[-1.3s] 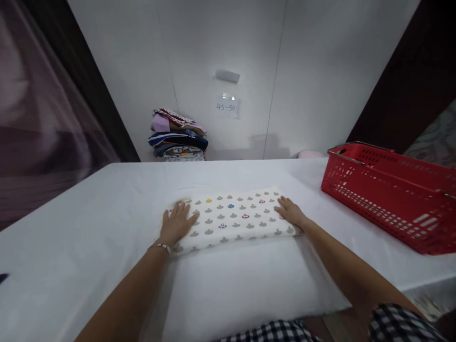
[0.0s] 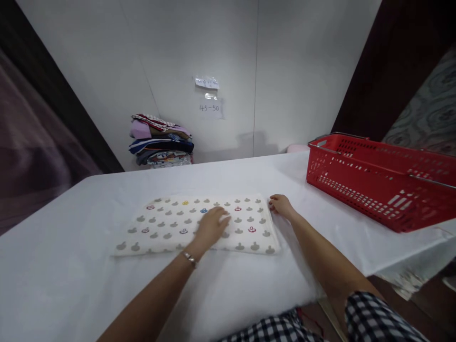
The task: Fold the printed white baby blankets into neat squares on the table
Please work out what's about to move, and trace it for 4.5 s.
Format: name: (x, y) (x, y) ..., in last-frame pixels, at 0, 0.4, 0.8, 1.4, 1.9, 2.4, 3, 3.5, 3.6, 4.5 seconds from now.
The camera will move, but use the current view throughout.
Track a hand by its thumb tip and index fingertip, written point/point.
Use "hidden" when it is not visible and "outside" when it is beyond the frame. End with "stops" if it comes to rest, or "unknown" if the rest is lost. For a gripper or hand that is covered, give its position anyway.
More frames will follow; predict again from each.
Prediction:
left hand: (227, 216)/(226, 214) (271, 200)/(260, 202) (268, 206)/(261, 204) (260, 209)/(261, 211) (267, 206)/(264, 211) (260, 200)/(260, 198) (259, 190)/(257, 192) (257, 184)/(255, 185) (259, 189)/(257, 190) (264, 199)/(265, 200)
right hand: (270, 202)/(268, 199) (270, 203)/(266, 196) (268, 200)/(265, 194) (268, 199)/(265, 193) (267, 195)/(264, 198) (265, 202)/(263, 202) (263, 195)/(261, 195) (265, 237)/(258, 219) (267, 245)/(259, 223) (279, 260)/(273, 236)

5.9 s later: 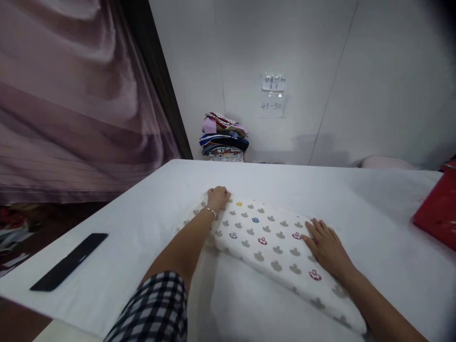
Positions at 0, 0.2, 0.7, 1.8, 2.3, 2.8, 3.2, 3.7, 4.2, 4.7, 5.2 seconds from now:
printed white baby blanket: (252, 238) (253, 237) (256, 236) (254, 233) (255, 230) (256, 231) (258, 234) (261, 235) (303, 256) (304, 259) (306, 262)
left hand: (229, 194)/(227, 194) (224, 190)/(221, 190) (231, 189)/(230, 191) (265, 207)/(264, 204) (268, 202)/(268, 203) (210, 197)/(204, 195) (206, 205)/(199, 206) (206, 209)/(200, 207) (231, 246)/(220, 234) (231, 218)/(226, 218) (222, 233)/(219, 233)
right hand: (304, 237)/(305, 224) (307, 233)/(305, 222) (307, 221)/(302, 219) (292, 215)/(294, 220) (294, 212)/(295, 213) unknown

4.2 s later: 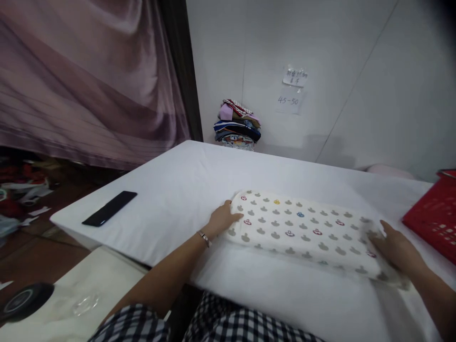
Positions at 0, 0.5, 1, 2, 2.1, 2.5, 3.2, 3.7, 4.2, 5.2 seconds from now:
left hand: (242, 216)/(232, 207) (243, 195)/(237, 195) (235, 205)/(231, 206) (249, 210)/(246, 200) (244, 205)/(243, 200) (238, 193)/(235, 195) (240, 195)/(240, 193) (237, 190)/(240, 193) (237, 190)/(240, 195) (239, 193)/(240, 196)

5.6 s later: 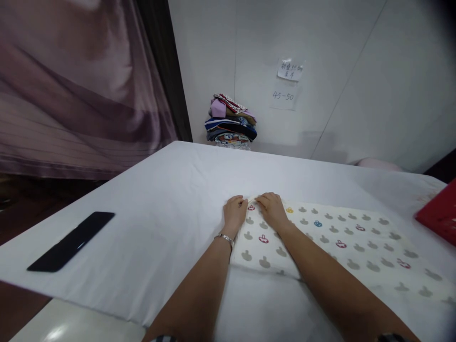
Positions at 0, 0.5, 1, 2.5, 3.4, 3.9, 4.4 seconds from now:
right hand: (259, 202)/(254, 201) (259, 200)/(255, 200) (258, 200)/(254, 200) (261, 205)/(255, 200) (257, 202)/(251, 202) (253, 199)/(248, 192) (257, 257)/(250, 234)

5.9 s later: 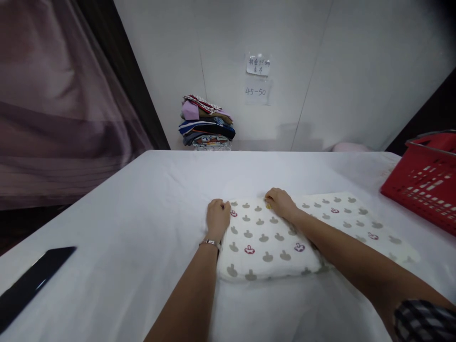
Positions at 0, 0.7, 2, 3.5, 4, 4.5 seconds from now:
printed white baby blanket: (304, 231) (301, 232) (290, 231) (297, 230) (300, 231) (304, 215)
left hand: (226, 203)/(227, 211) (227, 202)/(226, 212) (226, 201)/(227, 202) (232, 206)/(225, 210) (230, 208)/(219, 202) (246, 212)/(238, 209)
right hand: (267, 199)/(266, 201) (250, 214)/(247, 200) (336, 209)/(339, 202) (371, 222)/(368, 223) (375, 207)/(366, 205) (354, 188)/(351, 185)

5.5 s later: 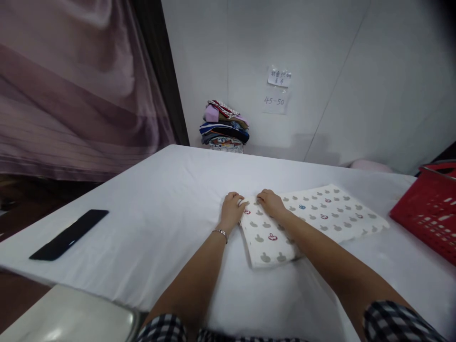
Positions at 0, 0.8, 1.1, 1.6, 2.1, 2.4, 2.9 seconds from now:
printed white baby blanket: (306, 219) (306, 219) (305, 220) (306, 220) (300, 221) (301, 220) (293, 221)
left hand: (244, 203)/(245, 200) (242, 200)/(241, 205) (242, 200)/(241, 206) (242, 200)/(240, 204) (244, 201)/(240, 205) (244, 201)/(240, 203) (237, 199)/(233, 200)
right hand: (260, 200)/(257, 200) (257, 196)/(253, 197) (250, 211)/(246, 204) (246, 230)/(242, 218) (241, 268)/(244, 239) (265, 276)/(261, 246) (256, 263)/(249, 249)

